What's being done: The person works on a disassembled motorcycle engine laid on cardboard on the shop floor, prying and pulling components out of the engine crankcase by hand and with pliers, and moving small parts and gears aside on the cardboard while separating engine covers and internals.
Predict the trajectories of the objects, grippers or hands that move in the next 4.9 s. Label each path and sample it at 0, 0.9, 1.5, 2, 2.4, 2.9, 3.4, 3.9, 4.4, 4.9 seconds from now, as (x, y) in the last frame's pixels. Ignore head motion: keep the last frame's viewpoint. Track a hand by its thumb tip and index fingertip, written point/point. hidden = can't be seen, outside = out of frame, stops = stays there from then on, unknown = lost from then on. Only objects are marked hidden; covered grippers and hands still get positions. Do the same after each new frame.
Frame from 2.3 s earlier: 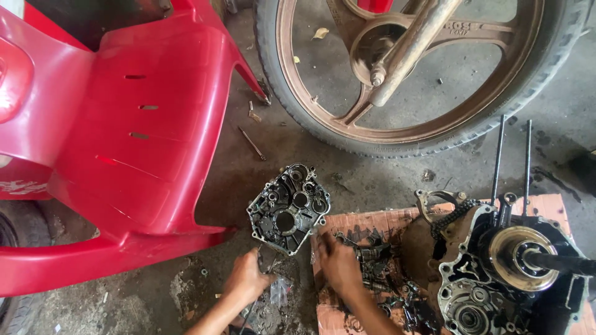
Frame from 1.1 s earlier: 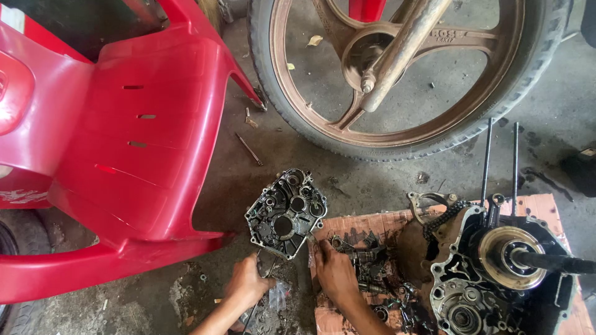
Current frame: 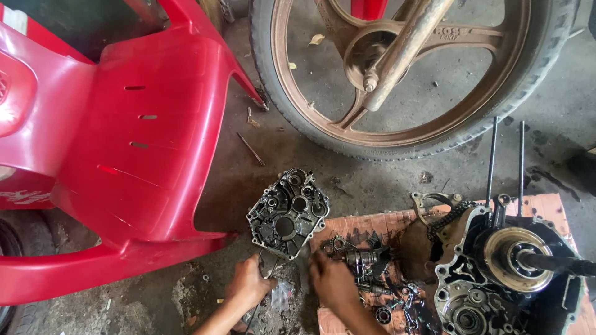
crankcase half with two long studs: (288, 213) (288, 211) (285, 212) (283, 210) (279, 213) (279, 218) (279, 219) (287, 224) stops
blue-handled scraper tool: (312, 255) (325, 235) (318, 236) (317, 233) (322, 232) (330, 233) (341, 233) (334, 254) (329, 256) (328, 252)
left hand: (278, 282)/(261, 260) (277, 280)/(256, 255) (264, 278)/(253, 256) (263, 277)/(250, 254) (250, 278)/(241, 256) (248, 282)/(237, 250) (236, 276)/(233, 255) (225, 262)/(231, 241) (215, 259)/(226, 237) (212, 253)/(224, 230)
right hand: (315, 262)/(317, 259) (322, 239)/(324, 236) (317, 243)/(320, 241) (318, 240)/(323, 241) (322, 231)/(325, 233) (332, 237)/(332, 240) (345, 247)/(343, 231) (347, 267)/(335, 248) (339, 268)/(330, 252) (337, 262)/(334, 248)

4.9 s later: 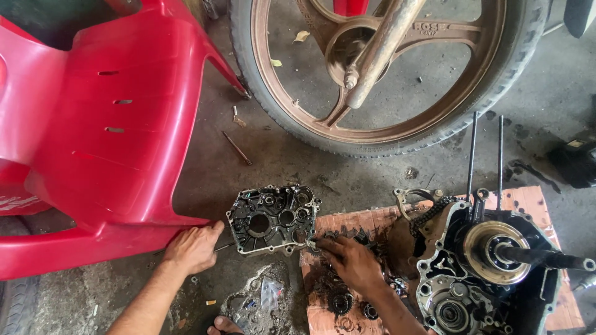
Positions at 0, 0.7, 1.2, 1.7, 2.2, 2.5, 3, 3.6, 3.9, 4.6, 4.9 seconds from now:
crankcase half with two long studs: (273, 220) (268, 227) (268, 228) (267, 229) (265, 231) (266, 231) (265, 227) (267, 228) (267, 228) (268, 233) (268, 234)
blue-handled scraper tool: (317, 246) (313, 253) (314, 251) (318, 244) (318, 250) (319, 254) (317, 245) (321, 244) (330, 223) (331, 245) (335, 235)
left hand: (201, 249)/(213, 226) (198, 258)/(209, 233) (193, 258)/(207, 234) (197, 259)/(209, 235) (195, 262)/(207, 236) (197, 263)/(208, 238) (195, 260)/(207, 236) (199, 261)/(210, 232) (197, 260)/(209, 233) (200, 265)/(212, 239) (199, 264)/(210, 240)
right hand: (325, 255)/(323, 241) (318, 263)/(318, 247) (315, 261)/(316, 245) (319, 249)/(318, 237) (320, 254)/(322, 238) (317, 261)/(320, 246) (315, 249)/(318, 238) (320, 249)/(323, 236) (328, 232)/(329, 213) (325, 250)/(327, 235) (328, 239)/(332, 226)

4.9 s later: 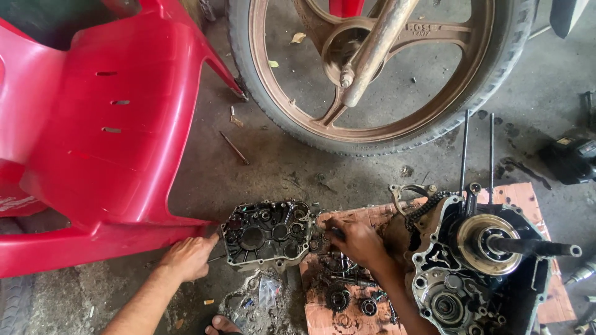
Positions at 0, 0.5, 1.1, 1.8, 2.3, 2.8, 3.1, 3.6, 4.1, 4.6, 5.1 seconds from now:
blue-handled scraper tool: (334, 233) (327, 242) (323, 229) (332, 249) (333, 245) (330, 242) (333, 247) (332, 239) (329, 242) (330, 242) (330, 235)
right hand: (328, 237)/(332, 224) (324, 249)/(329, 232) (314, 232)/(319, 219) (328, 253)/(328, 237) (328, 248)/(328, 237) (326, 246)/(326, 232) (327, 248)/(325, 239) (326, 243)/(327, 232) (324, 244)/(320, 234) (323, 246)/(325, 233) (326, 242)/(325, 233)

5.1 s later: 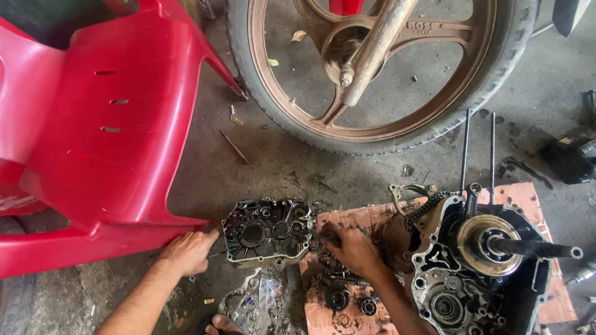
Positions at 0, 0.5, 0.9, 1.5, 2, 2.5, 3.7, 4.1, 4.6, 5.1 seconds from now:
blue-handled scraper tool: (330, 236) (330, 228) (319, 220) (322, 235) (322, 225) (324, 236) (324, 246) (324, 245) (323, 255) (323, 249)
right hand: (325, 244)/(324, 235) (328, 234)/(332, 223) (319, 224)/(320, 215) (317, 237)/(324, 235) (316, 229)/(325, 225) (317, 236)/(323, 232) (319, 246)/(325, 242) (319, 247)/(323, 240) (317, 253)/(323, 253) (319, 249)/(325, 244)

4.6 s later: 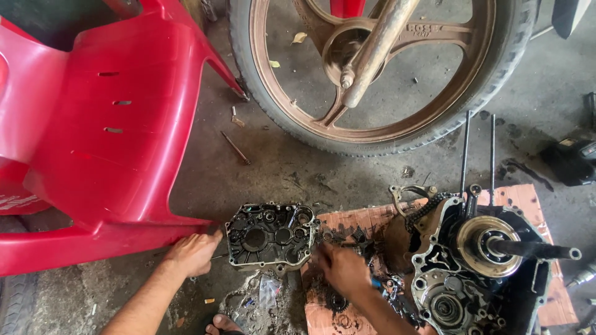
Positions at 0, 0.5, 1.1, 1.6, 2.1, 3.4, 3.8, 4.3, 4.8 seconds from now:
crankcase half with two long studs: (270, 235) (271, 236) (271, 242) (298, 282) (299, 246) (294, 225) stops
blue-handled scraper tool: (323, 255) (324, 248) (337, 248) (370, 297) (353, 313) (330, 280) (321, 276) (332, 268) (330, 282)
left hand: (198, 259)/(216, 230) (197, 259)/(216, 230) (199, 267)/(209, 239) (219, 277)/(238, 253) (251, 205)/(265, 187) (293, 272)/(308, 237) (293, 265)/(310, 237) (292, 256)/(313, 235) (283, 255)/(312, 238)
right hand: (317, 252)/(323, 252) (320, 249)/(325, 244) (341, 252)/(342, 246) (344, 271)/(348, 267) (338, 263)/(341, 263) (332, 297)/(333, 269) (326, 298)/(326, 274) (334, 287)/(335, 273) (338, 289)/(337, 277)

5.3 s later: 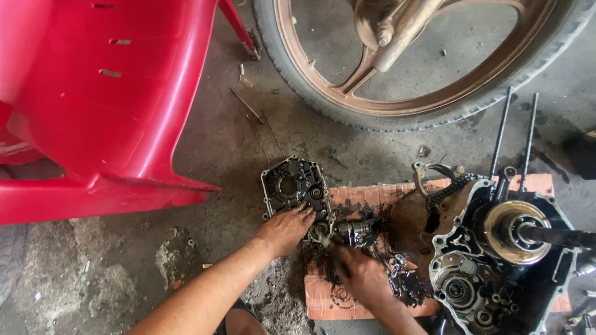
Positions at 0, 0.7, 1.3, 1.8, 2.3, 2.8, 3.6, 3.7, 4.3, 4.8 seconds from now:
crankcase half with two long studs: (296, 197) (287, 193) (285, 195) (285, 196) (285, 195) (284, 197) (286, 199) (285, 198) (288, 207) (286, 206)
blue-handled scraper tool: (331, 248) (321, 247) (326, 219) (328, 227) (329, 220) (328, 210) (335, 210) (333, 216) (330, 225) (328, 235)
left hand: (289, 233)/(313, 211) (267, 234)/(293, 213) (269, 241)/(282, 199) (266, 236)/(282, 198) (261, 228)/(282, 197) (278, 229)/(278, 189) (285, 213)/(246, 212) (283, 212)/(248, 213) (271, 212)/(243, 199) (271, 211)/(243, 195)
right hand: (341, 263)/(341, 247) (326, 260)/(324, 240) (330, 234)/(330, 217) (327, 238)/(328, 220) (326, 230)/(324, 218) (323, 213)/(327, 202) (330, 219)/(330, 208) (328, 219)/(329, 208) (325, 228)/(326, 216) (323, 239)/(325, 227)

